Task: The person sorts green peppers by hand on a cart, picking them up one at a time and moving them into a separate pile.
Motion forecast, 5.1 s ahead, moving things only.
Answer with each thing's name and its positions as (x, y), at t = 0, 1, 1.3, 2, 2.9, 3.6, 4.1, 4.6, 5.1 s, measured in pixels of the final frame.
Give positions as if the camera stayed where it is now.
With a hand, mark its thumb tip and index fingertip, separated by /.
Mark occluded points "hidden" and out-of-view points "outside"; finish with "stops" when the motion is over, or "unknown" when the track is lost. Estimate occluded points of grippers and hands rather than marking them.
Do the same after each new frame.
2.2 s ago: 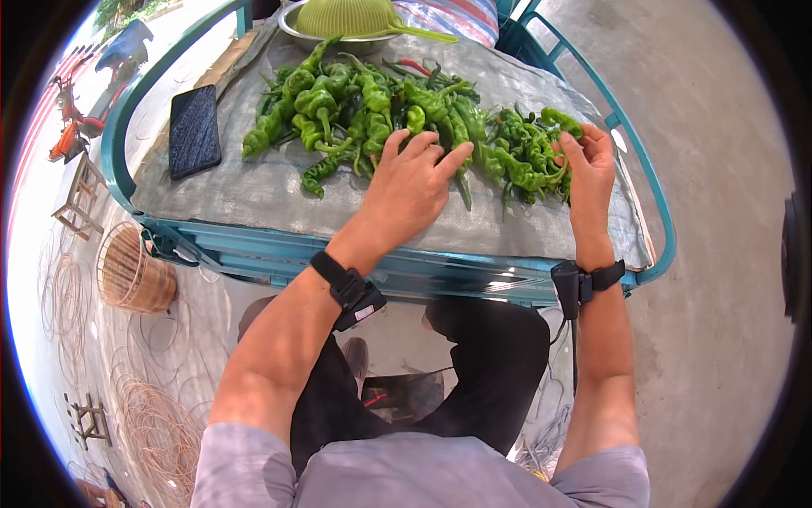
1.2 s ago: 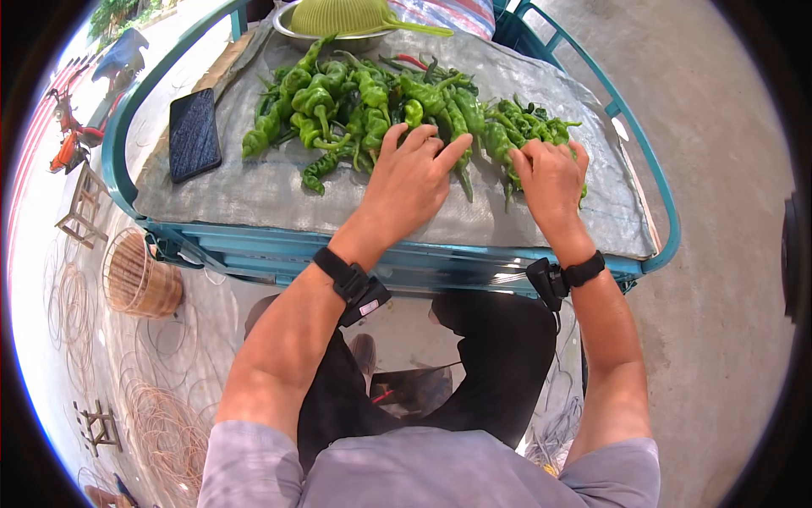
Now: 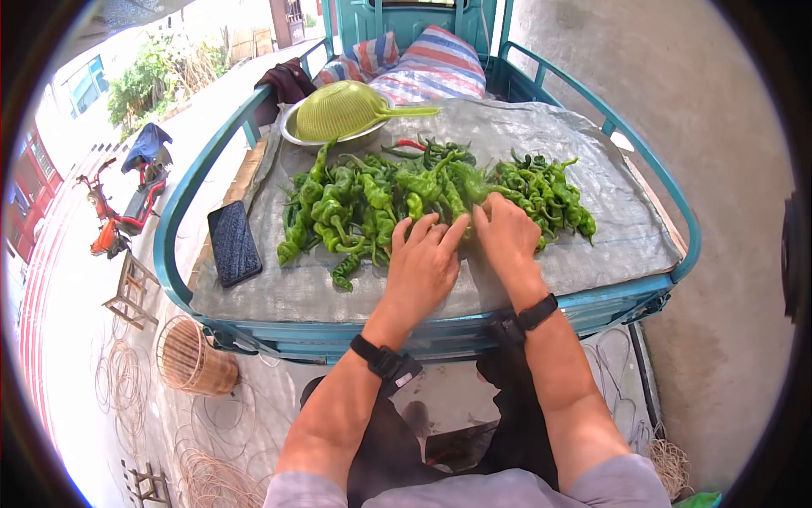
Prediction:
pale green pepper: (476, 187) (514, 184) (514, 184) (514, 184) (514, 184) (514, 184) (514, 184) hidden hidden
long wrinkled green pepper: hidden hidden hidden hidden (501, 215) (501, 215) (497, 213) (506, 219) (553, 180)
left hand: (451, 253)/(464, 218) (448, 252)/(445, 201) (454, 255)/(454, 205) (449, 253)/(459, 224) (451, 196)/(455, 164) (452, 169)/(464, 151) (439, 153)/(453, 133) (458, 190)/(468, 178) (460, 203)/(472, 189)
right hand: (477, 208)/(490, 213) (459, 218)/(475, 218) (496, 196)/(511, 188) (480, 216)/(490, 204) (459, 256)/(452, 232) (481, 255)/(471, 229) (491, 223)/(492, 216) (502, 242)/(497, 217) (561, 201)/(555, 187)

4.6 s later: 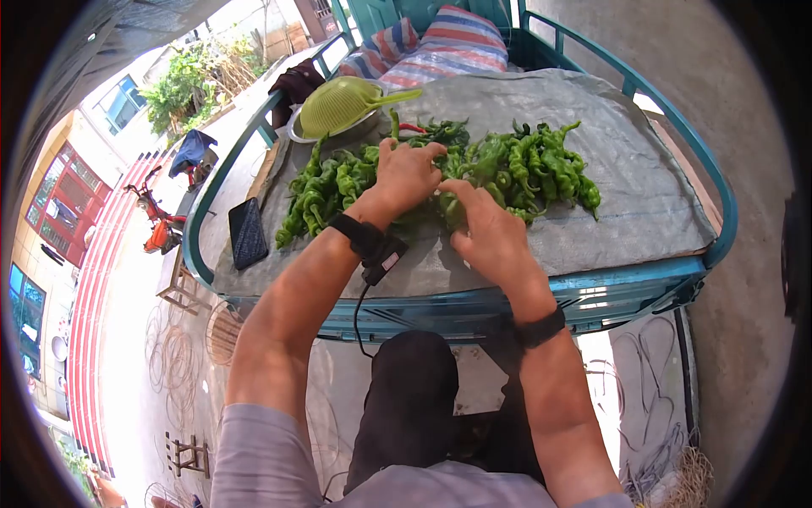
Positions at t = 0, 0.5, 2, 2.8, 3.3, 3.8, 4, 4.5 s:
long wrinkled green pepper: (459, 193) (484, 145) (470, 189) stops
slender light green pepper: hidden hidden (396, 147) (430, 120) (448, 161) (448, 161) hidden hidden
left hand: (430, 169)/(442, 155) (437, 181)/(452, 165) (375, 152)/(378, 144) (410, 144)/(433, 110) (407, 176)/(424, 146) (402, 158)/(419, 142) (402, 152)/(419, 143) (417, 168)/(438, 150)
right hand: (459, 219)/(451, 192) (504, 168)/(504, 152) (466, 195)/(481, 175) (500, 177)/(502, 162) (500, 183)/(497, 167) (489, 183)/(489, 172) (496, 183)/(494, 173) (490, 186)/(487, 176)

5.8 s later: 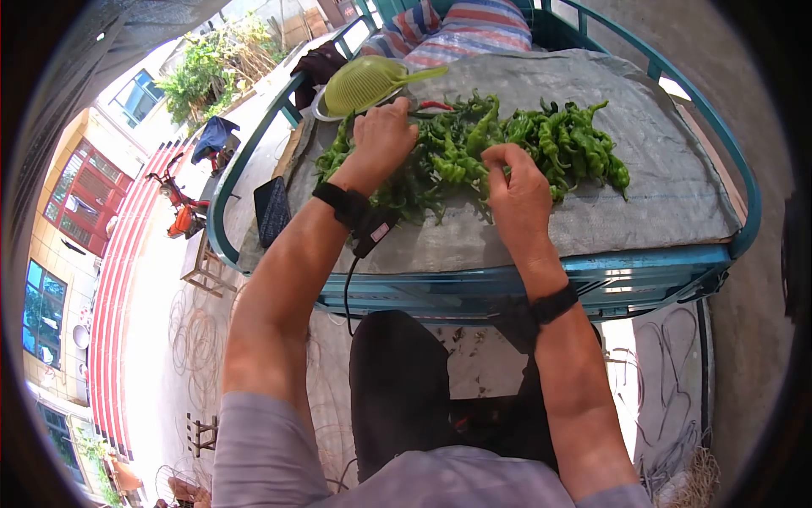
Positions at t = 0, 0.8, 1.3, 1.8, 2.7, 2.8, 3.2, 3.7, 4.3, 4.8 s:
small dark green pepper: hidden hidden hidden hidden (490, 100) (487, 99) (452, 70) hidden hidden hidden
left hand: (414, 130)/(406, 110) (432, 109)/(426, 94) (412, 145)/(415, 130) (479, 81)/(484, 76) (487, 114)/(492, 97) (488, 103)/(486, 89) (455, 70)/(453, 71) (474, 89)/(474, 84) (463, 131)/(462, 116) (464, 93)/(441, 103)
right hand: (493, 163)/(490, 155) (509, 167)/(503, 156) (507, 167)/(502, 156) (495, 182)/(490, 174) (470, 210)/(465, 201) (471, 209)/(466, 200) (461, 209)/(453, 202) (461, 214)/(453, 211) (458, 219)/(451, 216) (453, 222)/(445, 220)

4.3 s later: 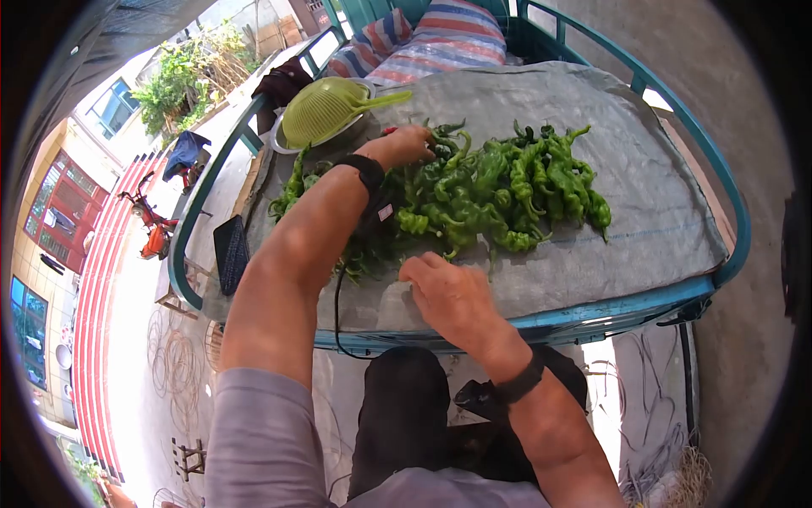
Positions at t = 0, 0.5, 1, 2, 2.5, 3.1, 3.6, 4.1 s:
twisted light green pepper: hidden hidden (408, 217) (408, 217) (399, 220) (390, 180) (380, 210) (369, 221)
long pale green pepper: hidden hidden hidden hidden hidden (324, 201) (317, 196) (295, 191)
left hand: (429, 163)/(428, 144) (426, 128)/(402, 137) (320, 312)/(312, 306) (298, 230)/(307, 219) (329, 234)/(319, 221) (332, 238)/(319, 216) (308, 228)/(299, 217) (285, 226)/(281, 218)
right hand: (417, 280)/(410, 278) (413, 283)/(404, 280) (401, 275)/(399, 268) (404, 227)/(410, 226) (387, 219)/(389, 205) (368, 202)/(381, 178) (371, 228)/(356, 199) (375, 193)/(370, 177)

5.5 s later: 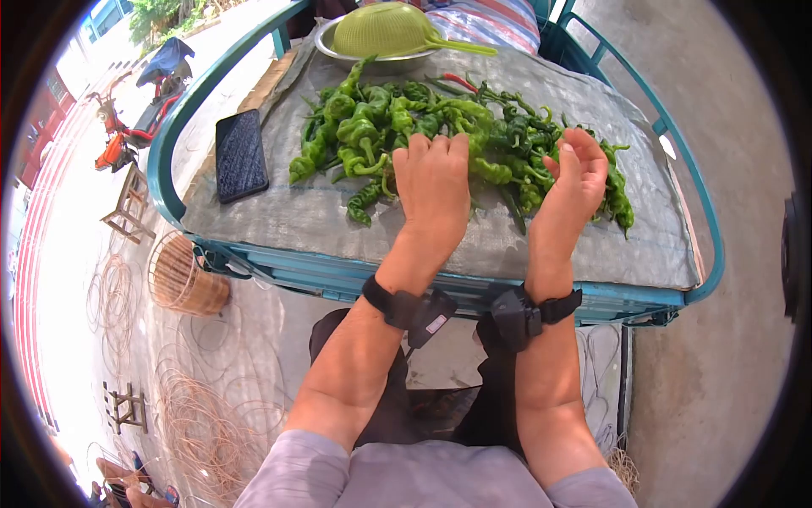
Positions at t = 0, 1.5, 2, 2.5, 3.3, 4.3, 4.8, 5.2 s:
small light green pepper: hidden (454, 81) (475, 83) hidden hidden hidden hidden hidden
left hand: (454, 162)/(460, 138) (443, 173)/(445, 155) (454, 172)/(452, 143) (380, 156)/(379, 137) (406, 165)/(396, 142) (432, 165)/(442, 142) (359, 143)/(335, 128) (372, 150)/(339, 131)
right hand: (569, 142)/(574, 132) (450, 96)/(456, 89) (506, 84)/(497, 75) (405, 151)/(418, 159) (502, 135)/(497, 141) (513, 159)/(513, 166) (498, 165)/(512, 145) (460, 165)/(463, 155)

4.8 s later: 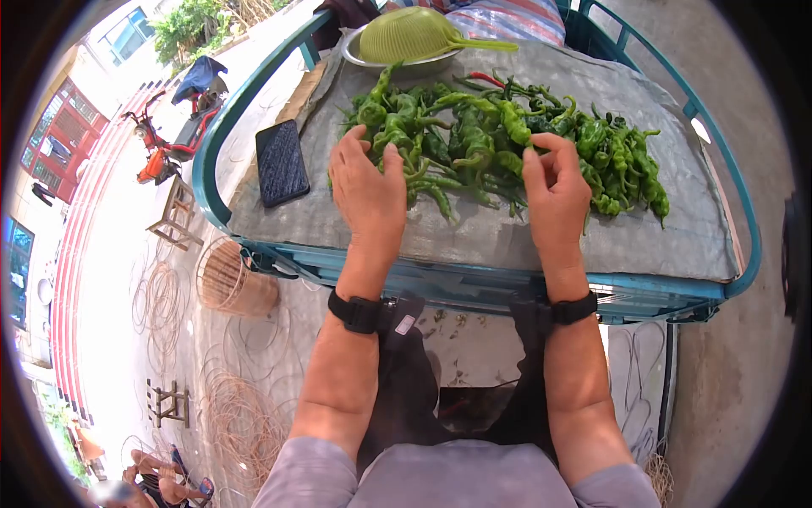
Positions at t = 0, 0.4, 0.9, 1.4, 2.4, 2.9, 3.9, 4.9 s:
plump wrinkled green pepper: (396, 132) (394, 134) (405, 126) (435, 126) (434, 147) stops
left hand: (389, 145)/(365, 133) (403, 152)/(371, 135) (407, 157)/(396, 123) (455, 180)/(466, 164) (405, 100)/(396, 97) (409, 106)/(392, 108) (404, 99)/(406, 97) (355, 165)/(335, 144)
right hand: (522, 157)/(535, 136) (486, 160)/(488, 149) (477, 160)/(480, 157) (480, 159)/(480, 157) (482, 161)/(477, 159) (473, 162)/(471, 160) (471, 167)/(469, 164) (397, 230)/(388, 204)

